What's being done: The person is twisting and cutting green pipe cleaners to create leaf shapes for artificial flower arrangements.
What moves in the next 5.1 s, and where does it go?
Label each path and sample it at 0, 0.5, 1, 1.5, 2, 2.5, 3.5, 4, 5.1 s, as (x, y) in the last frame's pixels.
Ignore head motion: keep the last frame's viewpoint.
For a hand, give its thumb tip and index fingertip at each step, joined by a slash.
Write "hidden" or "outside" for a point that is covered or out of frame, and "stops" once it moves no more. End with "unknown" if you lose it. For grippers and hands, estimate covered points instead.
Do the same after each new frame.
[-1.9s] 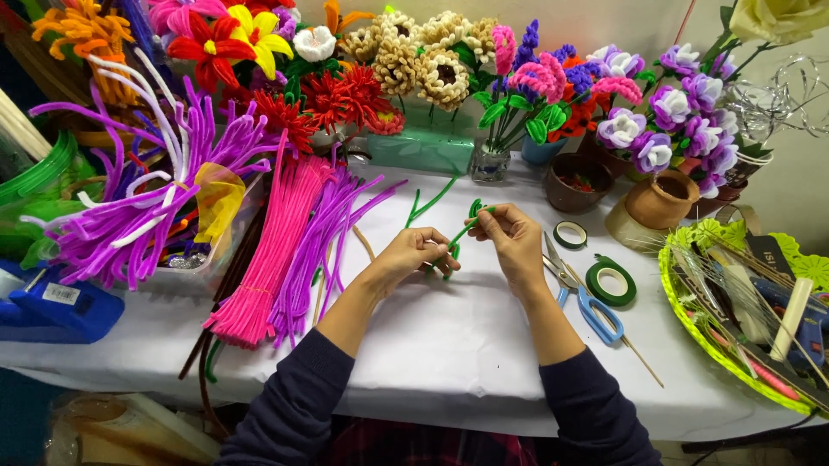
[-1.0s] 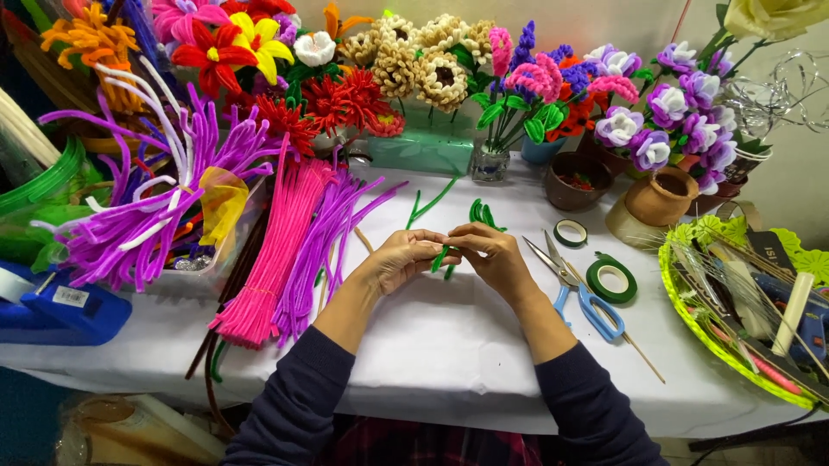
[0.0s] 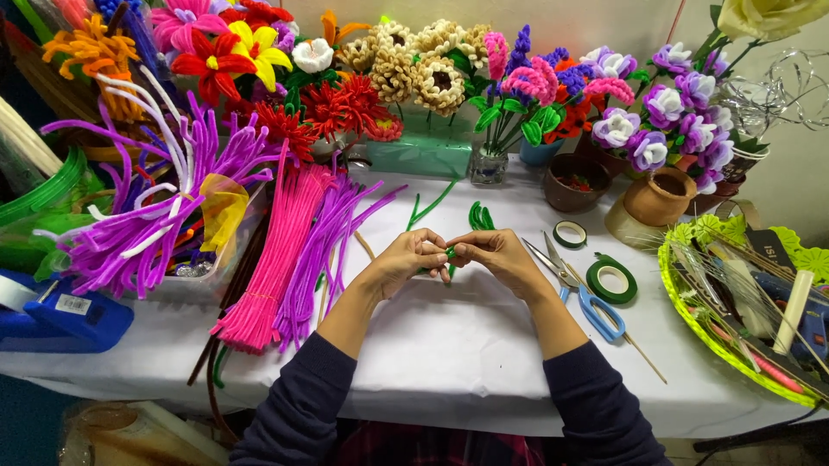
green pipe cleaner leaf piece: (448, 252) (447, 260) (433, 244) (424, 239) (427, 234) (430, 239) (447, 252) (446, 247) (457, 238)
short green pipe cleaner: (451, 271) (451, 271) (452, 271) (459, 235) (456, 234) (448, 242) hidden hidden hidden
left hand: (448, 261)/(446, 248) (452, 263)/(449, 253) (437, 238)/(434, 232) (424, 230)/(421, 226) (428, 233)/(423, 226) (432, 232)/(429, 227) (442, 255)/(441, 247) (453, 248)/(452, 256) (450, 250)/(456, 254)
right hand: (453, 248)/(447, 243) (453, 246)/(455, 251) (461, 262)/(452, 257) (470, 248)/(467, 243) (460, 244)/(459, 238) (455, 247)/(451, 239) (467, 241)/(463, 241) (471, 233)/(467, 233) (468, 221)/(463, 220)

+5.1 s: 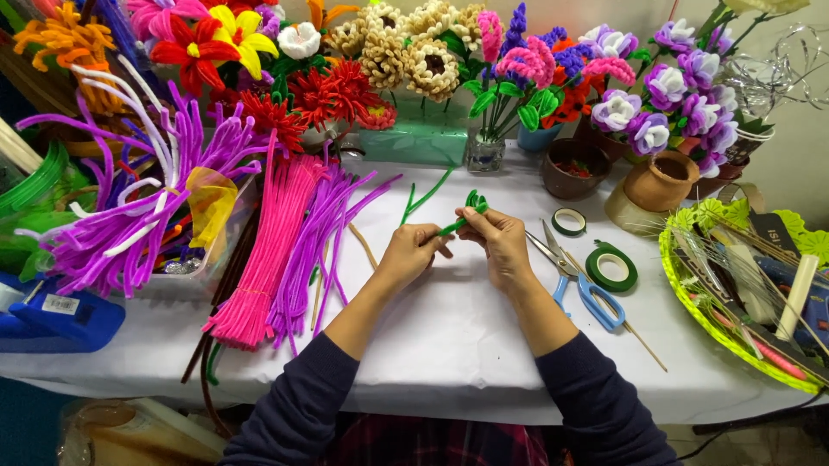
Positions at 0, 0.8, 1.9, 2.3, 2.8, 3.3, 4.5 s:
green pipe cleaner leaf piece: (452, 228) (451, 229) (457, 220) (460, 213) (453, 226) (444, 224) (436, 216)
left hand: (445, 240)/(452, 244) (439, 235)/(444, 234) (449, 231)/(455, 241) (453, 233)/(456, 234) (444, 227)/(447, 237) (447, 242)/(450, 247) (444, 224)/(447, 231)
right hand: (463, 210)/(458, 209) (463, 210)/(461, 209) (455, 224)/(452, 219) (455, 220)/(461, 217) (447, 227)/(444, 226) (452, 226)/(446, 228) (449, 235)/(444, 228)

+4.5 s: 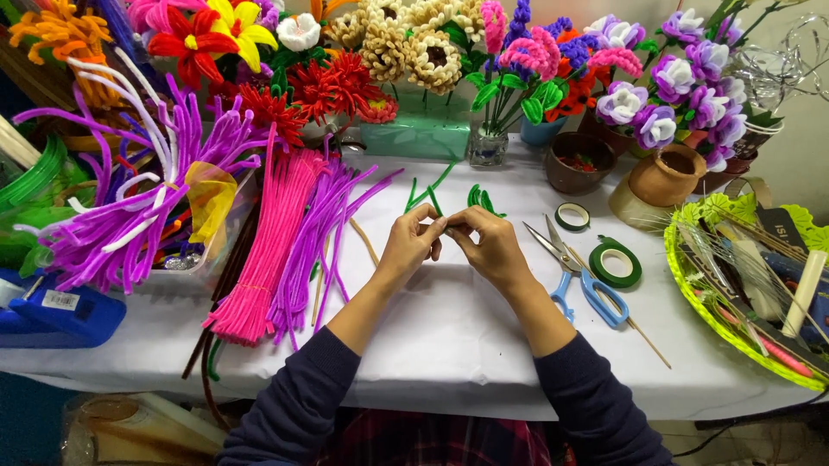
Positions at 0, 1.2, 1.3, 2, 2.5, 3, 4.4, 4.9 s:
green pipe cleaner leaf piece: (438, 211) (441, 219) (442, 221) (444, 224) (443, 227) (438, 232) (443, 232) (431, 225)
left hand: (445, 219)/(449, 227) (440, 213)/(442, 220) (439, 214)/(443, 220) (437, 212)/(437, 178) (444, 229)/(444, 230) (443, 235)/(440, 229) (441, 232)/(438, 232) (433, 223)/(431, 219)

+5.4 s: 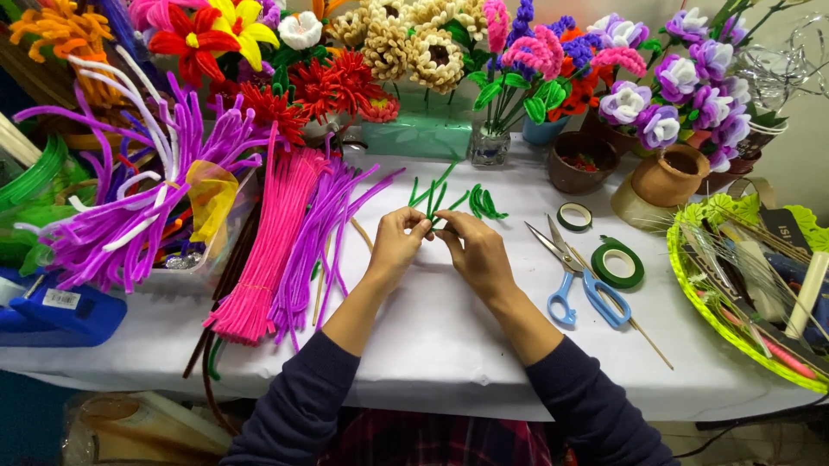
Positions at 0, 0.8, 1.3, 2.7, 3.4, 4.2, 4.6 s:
green pipe cleaner leaf piece: (433, 217) (432, 217) (434, 224) (436, 231) (435, 221) (443, 242) (442, 240)
left hand: (431, 221)/(433, 223) (437, 226)/(437, 227) (432, 225)/(432, 229) (435, 217)/(433, 216) (442, 213)/(448, 219) (452, 220)/(453, 247) (454, 231)/(464, 237)
right hand: (438, 231)/(435, 216) (444, 227)/(440, 223) (450, 224)/(455, 212) (441, 229)/(438, 228) (454, 215)/(457, 211) (452, 229)/(452, 226) (444, 224)/(442, 223)

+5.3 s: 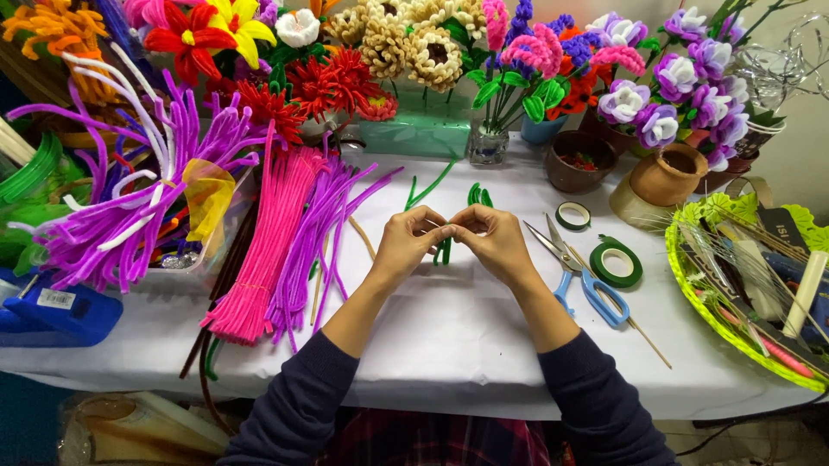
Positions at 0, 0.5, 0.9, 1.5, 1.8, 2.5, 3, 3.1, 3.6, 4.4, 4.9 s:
green pipe cleaner leaf piece: (443, 245) (438, 247) (432, 238) (431, 233) (432, 231) (431, 223) (436, 210) (434, 210) (453, 238) (437, 213) (437, 213)
left hand: (454, 229)/(448, 222) (444, 222)/(441, 224) (433, 208)/(433, 210) (431, 205)/(429, 210) (433, 204)/(431, 209) (438, 211)/(442, 223) (446, 222)/(447, 221) (444, 222)/(445, 216) (460, 253)/(463, 246) (455, 229)/(454, 220) (440, 208)/(447, 215)
right hand: (446, 229)/(450, 222) (442, 236)/(442, 232) (432, 240)/(431, 232) (428, 240)/(424, 238) (423, 238)/(418, 238) (428, 239)/(422, 245) (432, 231)/(425, 238) (426, 237)/(423, 237) (449, 228)/(452, 232) (456, 211)/(453, 207) (451, 224)/(452, 221)

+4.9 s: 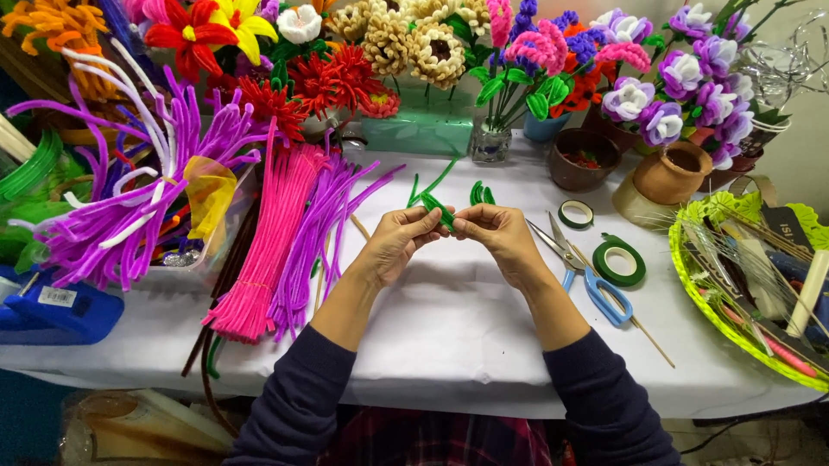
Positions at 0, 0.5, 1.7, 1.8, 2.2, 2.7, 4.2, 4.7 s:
green pipe cleaner leaf piece: (439, 212) (430, 212) (430, 221) (430, 220) (434, 218) (426, 209) (428, 211) (452, 195)
left hand: (443, 208)/(450, 215) (437, 207)/(439, 209) (443, 220)/(440, 226) (444, 222)/(437, 227) (444, 229)/(437, 232) (444, 211)/(436, 204) (440, 218)/(423, 192) (450, 216)/(448, 209)
right hand: (453, 224)/(455, 220) (448, 228)/(453, 215) (448, 227)/(448, 228) (447, 227)/(448, 228) (446, 243)/(450, 237) (445, 222)/(443, 226) (438, 238)/(438, 238) (445, 222)/(446, 225)

